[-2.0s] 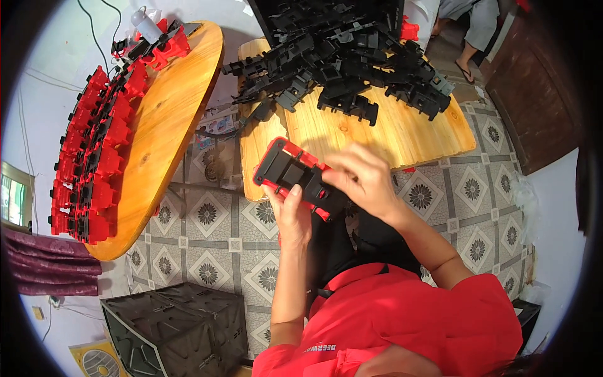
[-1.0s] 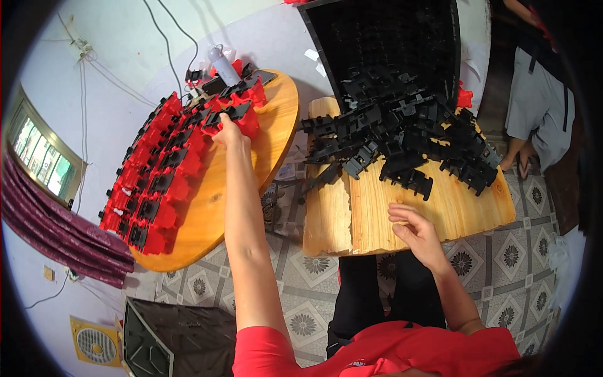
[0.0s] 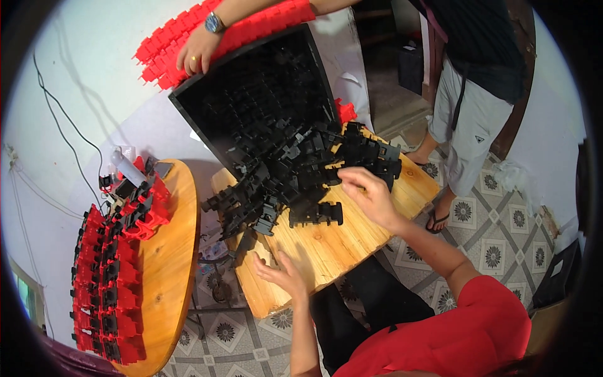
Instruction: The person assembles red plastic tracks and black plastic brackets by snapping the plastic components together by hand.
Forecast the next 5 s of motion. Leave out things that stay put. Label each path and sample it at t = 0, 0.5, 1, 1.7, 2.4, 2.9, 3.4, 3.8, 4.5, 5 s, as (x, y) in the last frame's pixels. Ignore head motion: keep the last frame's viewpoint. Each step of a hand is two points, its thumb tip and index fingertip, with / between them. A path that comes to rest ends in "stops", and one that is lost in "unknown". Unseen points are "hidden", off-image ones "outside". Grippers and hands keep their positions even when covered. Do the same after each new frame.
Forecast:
long stack of red plastic shells: (247, 40) (247, 40) (216, 42) (269, 105) (340, 257) (339, 236) (338, 235) (313, 241) stops
red plastic shell: hidden hidden hidden hidden hidden hidden (409, 201) (329, 265) (312, 278) (300, 270)
black plastic plate: hidden hidden hidden hidden hidden hidden hidden hidden (354, 170) (318, 178)
left hand: (277, 254)/(251, 253) (203, 130)/(168, 125) (148, 63)/(130, 64) (148, 164)/(144, 153) (241, 301)/(241, 293) (331, 255)/(312, 243) (406, 242)/(362, 205) (301, 284)/(308, 254) (292, 298)/(285, 267) (290, 289)/(269, 268)
right hand: (344, 186)/(342, 174) (286, 74)/(294, 46) outside (391, 64)/(384, 52) (423, 224)/(419, 217) (407, 213)/(403, 207) (435, 228)/(432, 215) (328, 159)/(327, 153) (325, 178)/(332, 172) (312, 178)/(303, 177)

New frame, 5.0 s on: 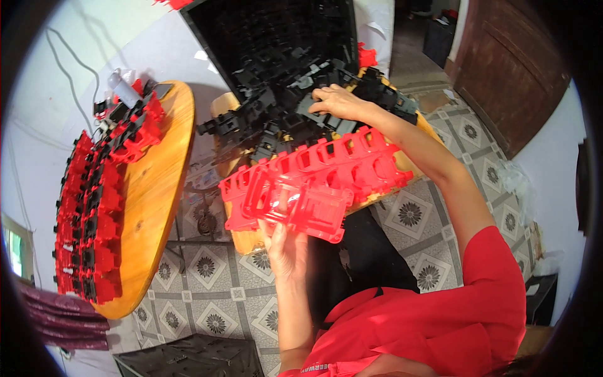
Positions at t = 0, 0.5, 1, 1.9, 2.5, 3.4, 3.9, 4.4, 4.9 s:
red plastic shell: (297, 205) (278, 192) (285, 199) (237, 191) (133, 169) stops
black plastic plate: (330, 113) (318, 109) (279, 183) (232, 193) (121, 160) stops
red plastic shell: hidden hidden hidden hidden hidden (412, 150) (317, 198) (279, 218) (261, 211)
black plastic plate: hidden hidden hidden hidden hidden hidden hidden (258, 61) (314, 141)
left hand: (282, 224)/(262, 198) (267, 211)/(239, 189) (278, 208)/(244, 191) (223, 193)/(188, 189) (101, 168)/(109, 193) (385, 195)/(375, 158) (291, 219)/(297, 185) (260, 242)/(268, 207) (244, 231)/(249, 204)
right hand: (323, 112)/(313, 110) (330, 97)/(325, 81) (309, 194)/(315, 175) (312, 213)/(297, 164) (377, 191)/(373, 176) (420, 177)/(420, 145) (314, 77)/(312, 73) (271, 61)/(265, 47) (333, 148)/(333, 142)

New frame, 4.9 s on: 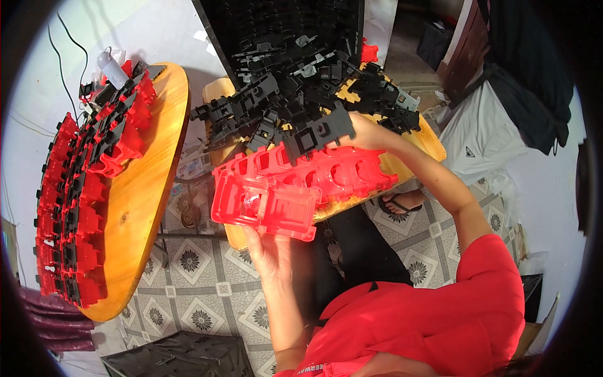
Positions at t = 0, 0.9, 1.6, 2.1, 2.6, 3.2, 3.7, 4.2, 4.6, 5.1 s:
red plastic shell: (266, 205) (281, 203) (286, 203) (305, 204) (240, 218) (126, 191) stops
black plastic plate: (318, 133) (299, 182) (297, 209) (311, 203) (240, 217) (101, 181) stops
red plastic shell: hidden hidden hidden hidden hidden hidden (388, 161) (393, 152) (326, 191) (315, 199)
black plastic plate: hidden (394, 127) (394, 127) (394, 127) (394, 127) (394, 127) (394, 127) (394, 127) (389, 122) (378, 136)
left hand: (245, 227)/(247, 198) (263, 210)/(252, 189) (275, 210)/(247, 187) (294, 201)/(258, 181) (213, 218)/(180, 213) (83, 181)/(93, 221) (364, 197)/(364, 171) (361, 172)/(307, 147) (292, 214)/(291, 184) (286, 224)/(276, 197)
right hand: (334, 141)/(335, 135) (334, 195)/(322, 180) (325, 218)/(316, 205) (306, 186)/(294, 153) (284, 217)/(262, 172) (353, 185)/(343, 177) (381, 188)/(381, 179) (393, 195)/(387, 170) (387, 138)/(384, 118) (395, 138)/(394, 130)

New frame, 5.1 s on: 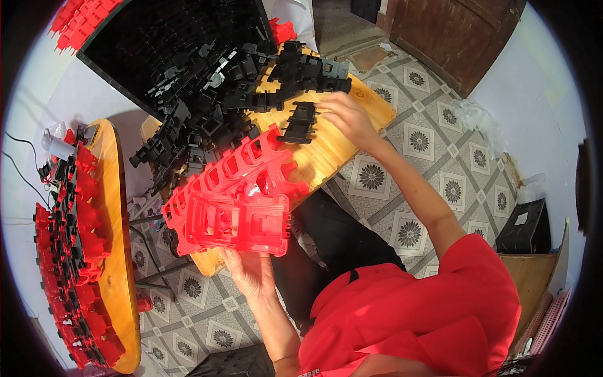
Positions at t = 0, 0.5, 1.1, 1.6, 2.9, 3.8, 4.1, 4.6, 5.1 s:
red plastic shell: (237, 222) (253, 206) (265, 196) (259, 204) (100, 298) stops
black plastic plate: (306, 121) (317, 122) (245, 206) (248, 215) (85, 297) stops
red plastic shell: hidden hidden hidden hidden (284, 165) (260, 202) (263, 183) (259, 196) (251, 210)
black plastic plate: hidden hidden hidden hidden hidden (297, 70) (282, 101) (259, 183) (248, 209)
left hand: (226, 250)/(217, 222) (246, 235)/(208, 211) (271, 226)/(215, 202) (250, 220)/(214, 204) (195, 231)/(157, 223) (240, 224)/(231, 194) (266, 204)/(214, 192) (279, 219)/(213, 195) (255, 213)/(211, 211)
right hand: (328, 115)/(324, 107) (328, 124)/(328, 114) (283, 219)/(288, 198) (280, 213)/(261, 165) (294, 196)/(299, 170) (296, 75)/(284, 69) (299, 113)/(302, 99) (285, 205)/(293, 184) (279, 210)/(261, 180)

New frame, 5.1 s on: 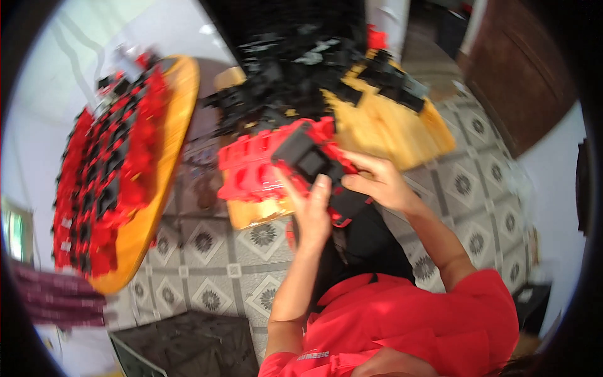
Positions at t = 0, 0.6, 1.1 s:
red plastic shell: (318, 176) (122, 239) (125, 227)
black plastic plate: (318, 172) (110, 237) (110, 224)
left hand: (328, 177)/(281, 163) (100, 248)/(100, 238) (111, 223)/(106, 241)
right hand: (349, 182)/(340, 153) (347, 174)/(336, 157) (312, 178)/(300, 159)

